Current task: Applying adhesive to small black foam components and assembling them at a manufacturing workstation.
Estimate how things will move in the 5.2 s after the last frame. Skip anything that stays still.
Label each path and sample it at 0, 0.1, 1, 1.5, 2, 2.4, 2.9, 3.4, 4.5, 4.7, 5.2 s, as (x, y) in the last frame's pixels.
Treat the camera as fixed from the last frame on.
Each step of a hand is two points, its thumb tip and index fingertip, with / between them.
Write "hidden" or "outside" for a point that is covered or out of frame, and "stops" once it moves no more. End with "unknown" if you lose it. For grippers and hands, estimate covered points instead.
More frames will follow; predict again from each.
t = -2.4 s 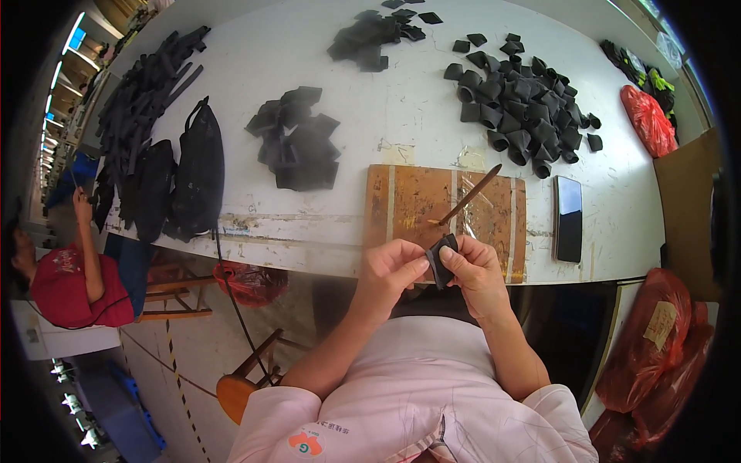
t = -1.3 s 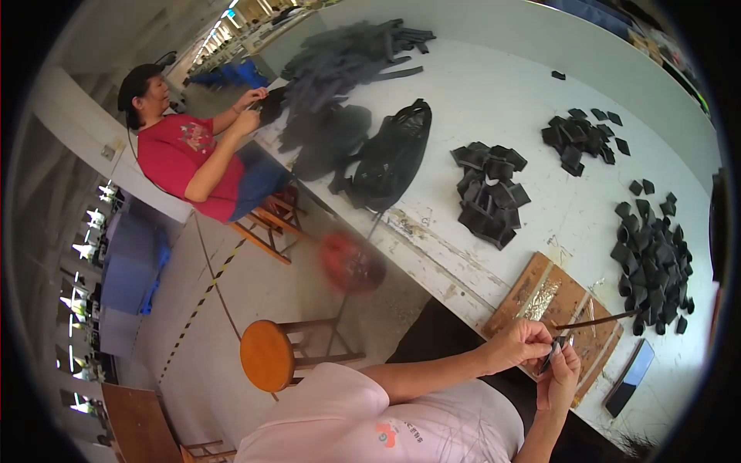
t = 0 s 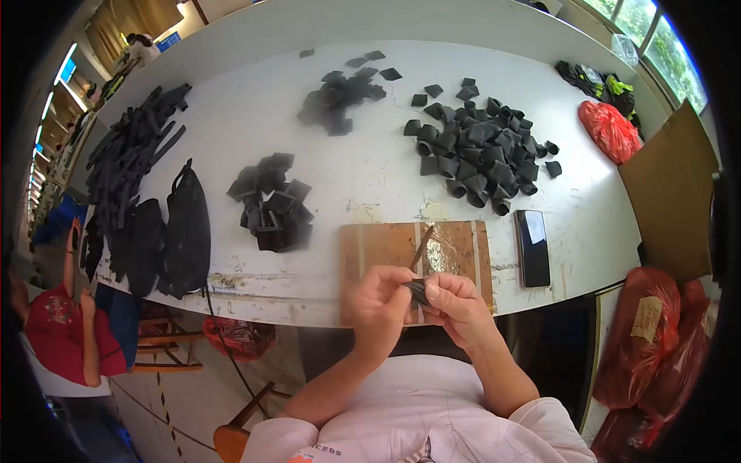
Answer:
small black fabric piece: (418, 292) (428, 276) (412, 238) (407, 238) (423, 240) (432, 239) (447, 228) hidden hidden hidden hidden
bunch of black fabric squares: (281, 212) (281, 212) (281, 212) (281, 212) (281, 212) (281, 212) (281, 212) (283, 206) (368, 258) stops
small black fabric piece: hidden hidden hidden hidden hidden hidden hidden hidden (318, 199) (353, 225) (382, 280)
left hand: (408, 290)/(407, 277) (403, 271)/(406, 251) (395, 233)/(396, 222) (379, 238)/(383, 232) (422, 239)/(428, 227) (427, 242)/(427, 232) (360, 243)/(351, 228) (297, 212)/(297, 205) (313, 210)/(311, 204) (337, 239)/(340, 225) (367, 287)/(357, 262)
right hand: (435, 287)/(435, 298) (445, 262)/(442, 281) (413, 263)/(427, 232) (434, 250)/(435, 237) (433, 255)/(436, 242) (445, 243)/(447, 240) (458, 223)/(466, 226) (450, 233)/(446, 229) (445, 246)/(447, 243) (443, 245)/(444, 243) (389, 312)/(388, 301)

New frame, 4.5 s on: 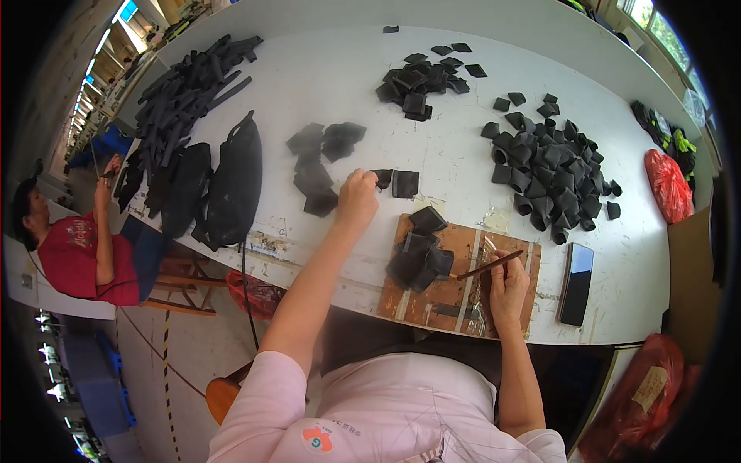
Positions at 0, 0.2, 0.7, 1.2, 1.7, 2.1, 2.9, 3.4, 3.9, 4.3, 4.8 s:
small black fabric piece: (381, 178) (413, 214) (435, 280) (456, 314) (445, 324) (444, 325) (448, 304) (457, 303) (492, 248) (499, 255) (483, 241)
left hand: (373, 188)/(373, 182) (393, 224)/(400, 211) (419, 283)/(414, 255) (451, 309)/(448, 302) (438, 330)/(433, 330) (443, 334)/(437, 333) (446, 311)/(443, 310) (448, 311)/(447, 292) (472, 242)/(490, 222) (494, 243)/(498, 216) (460, 227)/(466, 220)
right hand: (498, 258)/(499, 255) (496, 257)/(497, 255) (434, 313)/(435, 302) (459, 325)/(461, 315) (454, 325)/(452, 319) (459, 327)/(456, 323) (448, 316)/(456, 308) (464, 306)/(462, 305) (510, 231)/(499, 262) (493, 270)/(513, 239) (492, 263)/(512, 246)

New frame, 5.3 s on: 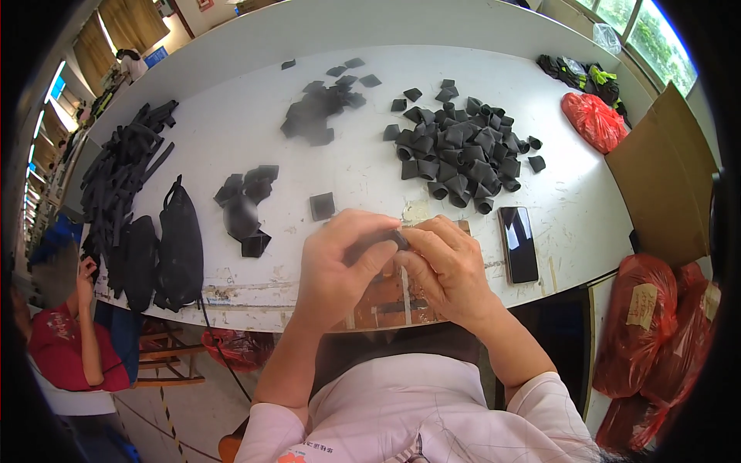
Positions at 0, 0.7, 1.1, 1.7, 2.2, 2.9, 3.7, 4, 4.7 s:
small black fabric piece: (380, 241) (466, 113) hidden hidden hidden hidden hidden hidden hidden
small black fabric piece: hidden hidden (364, 256) (383, 274) (383, 293) (386, 236) (375, 235) (378, 237) (383, 251)
left hand: (379, 236)/(382, 224) (377, 282)/(375, 267) (367, 273)/(366, 271) (368, 290)/(366, 287) (369, 298)/(368, 274) (358, 235)/(367, 218) (349, 232)/(354, 221) (352, 240)/(351, 233) (361, 256)/(360, 248)
right hand: (402, 258)/(405, 241) (450, 193)/(435, 210) (408, 279)/(408, 288) (385, 296)/(389, 286) (396, 289)/(399, 280) (399, 213)/(399, 240) (388, 256)/(401, 233) (402, 247)/(402, 229) (399, 259)/(404, 246)

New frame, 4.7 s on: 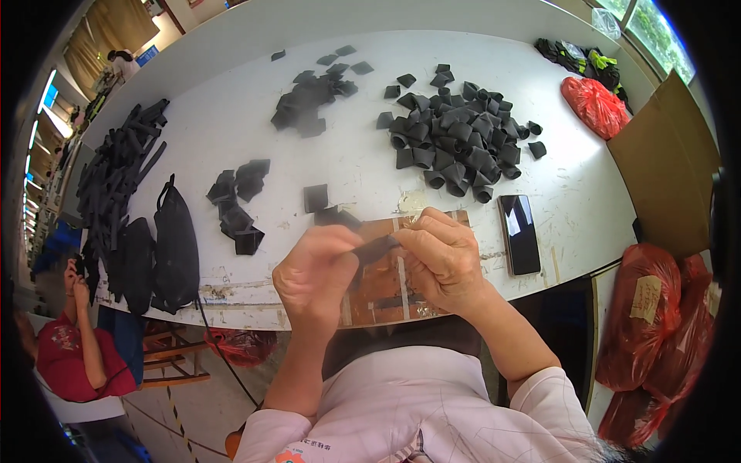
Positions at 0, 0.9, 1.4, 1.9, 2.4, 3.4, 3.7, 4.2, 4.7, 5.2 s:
small black fabric piece: hidden (335, 280) (358, 292) (377, 291) (379, 249) (373, 251) (465, 120) hidden hidden hidden
small black fabric piece: hidden hidden hidden hidden hidden hidden hidden (347, 267) (369, 269) (386, 274)
left hand: (352, 255)/(350, 247) (337, 298)/(330, 280) (354, 303)/(350, 298) (366, 294)/(363, 278) (354, 241)/(371, 220) (339, 247)/(349, 243) (342, 271)/(344, 253) (349, 283)/(350, 277) (360, 276)/(357, 272) (360, 266)/(358, 254)
right hand: (393, 256)/(398, 243) (394, 300)/(395, 302) (366, 308)/(369, 294) (387, 286)/(386, 290) (387, 217)/(394, 248) (384, 257)/(392, 246) (453, 169)/(439, 178) (407, 278)/(401, 289) (381, 285)/(383, 272) (399, 256)/(400, 277)

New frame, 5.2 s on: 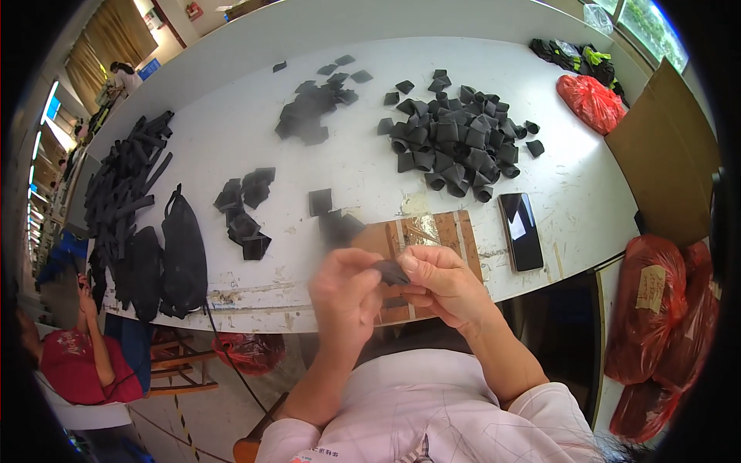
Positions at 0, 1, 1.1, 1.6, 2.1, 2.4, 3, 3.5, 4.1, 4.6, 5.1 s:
small black fabric piece: (390, 273) (361, 232) (362, 233) (428, 151) hidden hidden hidden hidden hidden hidden hidden
small black fabric piece: hidden hidden hidden hidden (340, 260) (336, 256) (345, 277) (350, 288) (362, 293) (349, 295) (370, 285)
left hand: (363, 267)/(362, 255) (329, 230)/(338, 224) (330, 234)/(337, 225) (316, 235)/(317, 223) (317, 268)/(331, 248) (323, 264)/(330, 259) (309, 269)/(315, 264) (336, 284)/(337, 287) (330, 288)/(337, 294) (341, 296)/(342, 294) (354, 289)/(348, 279)
right hand: (402, 255)/(403, 275) (383, 249)/(393, 230) (384, 247)/(393, 231) (440, 165)/(430, 177) (419, 265)/(413, 277) (380, 291)/(381, 296) (347, 260)/(342, 267) (342, 279)/(340, 286) (360, 280)/(354, 282) (353, 296)/(361, 284) (379, 283)/(379, 280)

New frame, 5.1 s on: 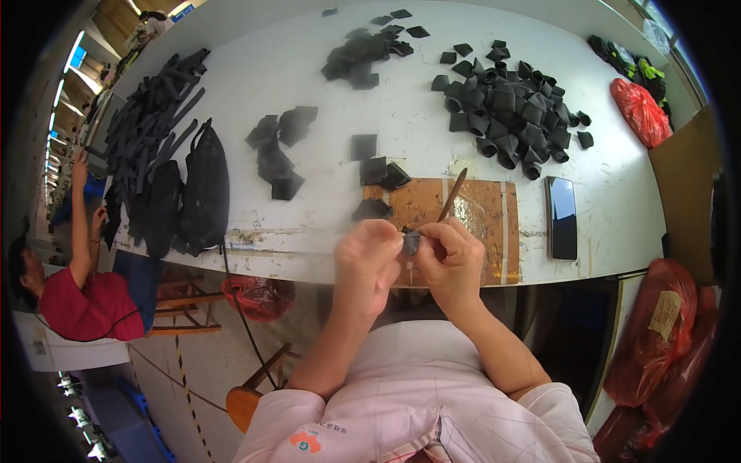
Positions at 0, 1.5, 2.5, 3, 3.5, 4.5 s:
small black fabric piece: (410, 243) (446, 202) (429, 184) (423, 179) (434, 193) hidden
left hand: (394, 244)/(389, 232) (420, 189)/(435, 176) (392, 174)/(403, 173) (431, 193)/(427, 180) (423, 186)/(426, 176) (397, 181)/(393, 175)
right hand: (420, 241)/(420, 239) (460, 169)/(459, 200) (450, 186)/(463, 178) (450, 199)/(465, 195) (451, 211)/(466, 198) (448, 241)/(438, 257)

